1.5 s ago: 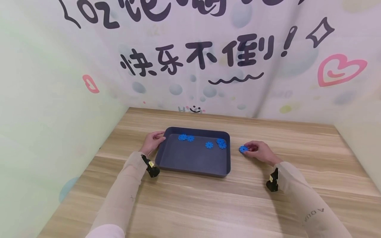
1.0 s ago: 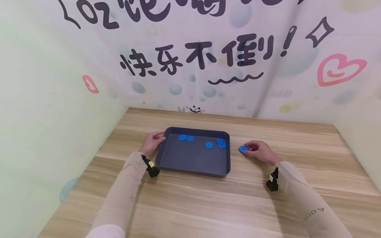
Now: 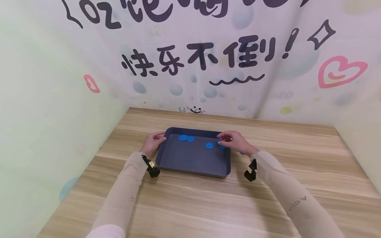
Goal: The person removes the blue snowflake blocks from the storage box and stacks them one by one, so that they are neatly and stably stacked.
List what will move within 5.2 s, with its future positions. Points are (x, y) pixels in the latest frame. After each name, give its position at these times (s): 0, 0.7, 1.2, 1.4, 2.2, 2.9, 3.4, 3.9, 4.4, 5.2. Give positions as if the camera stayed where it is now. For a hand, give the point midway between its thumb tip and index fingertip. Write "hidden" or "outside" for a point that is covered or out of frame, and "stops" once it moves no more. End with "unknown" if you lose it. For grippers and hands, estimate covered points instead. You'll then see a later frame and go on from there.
blue snowflake block: (210, 145) (208, 144) (209, 145) (208, 146) (206, 148) (205, 148) (209, 145) (228, 143) (241, 145) (244, 149)
right hand: (217, 140) (207, 143) (208, 144) (208, 145) (206, 148) (205, 148) (209, 146) (227, 144) (240, 146) (243, 149)

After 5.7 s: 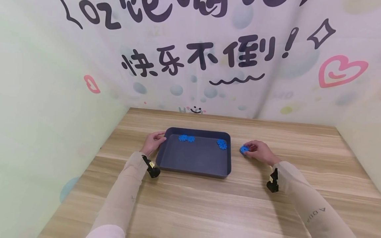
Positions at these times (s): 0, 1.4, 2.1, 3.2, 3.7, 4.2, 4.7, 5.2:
blue snowflake block: (190, 139) (190, 139) (190, 139) (191, 144) (192, 145) (192, 147) (194, 142) (204, 141)
right hand: (244, 150) (215, 128) (191, 132) (189, 144) (191, 145) (191, 147) (193, 143) (202, 141)

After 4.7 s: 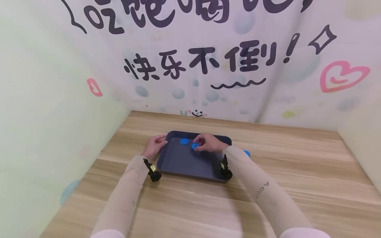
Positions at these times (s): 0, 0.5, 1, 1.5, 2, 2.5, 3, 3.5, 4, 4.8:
blue snowflake block: (195, 145) (205, 144) (223, 144) (241, 148) (245, 153) stops
right hand: (194, 146) (203, 145) (221, 144) (239, 149) (245, 152) (245, 153) (244, 153) (245, 147) (221, 129) (190, 136)

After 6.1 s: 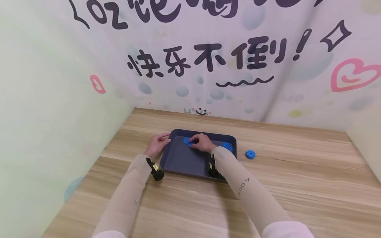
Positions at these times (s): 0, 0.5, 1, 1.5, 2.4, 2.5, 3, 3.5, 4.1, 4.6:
blue snowflake block: (190, 143) (193, 146) (193, 147) (193, 146) (196, 144) (197, 145) (219, 144) (235, 145) (251, 149) (252, 152)
right hand: (189, 144) (192, 145) (193, 147) (193, 146) (196, 145) (197, 145) (218, 145) (235, 145) (251, 149) (251, 152)

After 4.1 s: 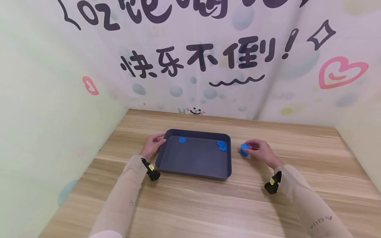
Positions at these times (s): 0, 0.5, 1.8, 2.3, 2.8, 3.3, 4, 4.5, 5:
blue snowflake block: (182, 139) (182, 139) (182, 139) (182, 139) (182, 139) (182, 139) (182, 141) (184, 146) (184, 147)
right hand: (244, 147) (245, 150) (244, 146) (227, 134) (202, 127) (183, 137) (181, 141) (182, 146) (184, 147)

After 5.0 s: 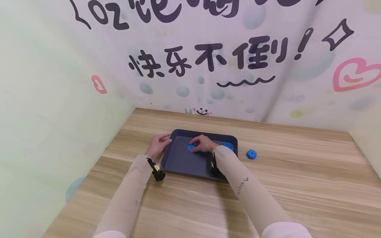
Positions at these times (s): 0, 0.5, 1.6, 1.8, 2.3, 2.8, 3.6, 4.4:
blue snowflake block: (190, 148) (192, 148) (207, 144) (214, 145) (235, 144) (250, 149) (252, 152) (252, 153)
right hand: (190, 148) (191, 148) (206, 145) (213, 146) (234, 144) (249, 149) (251, 151) (252, 152)

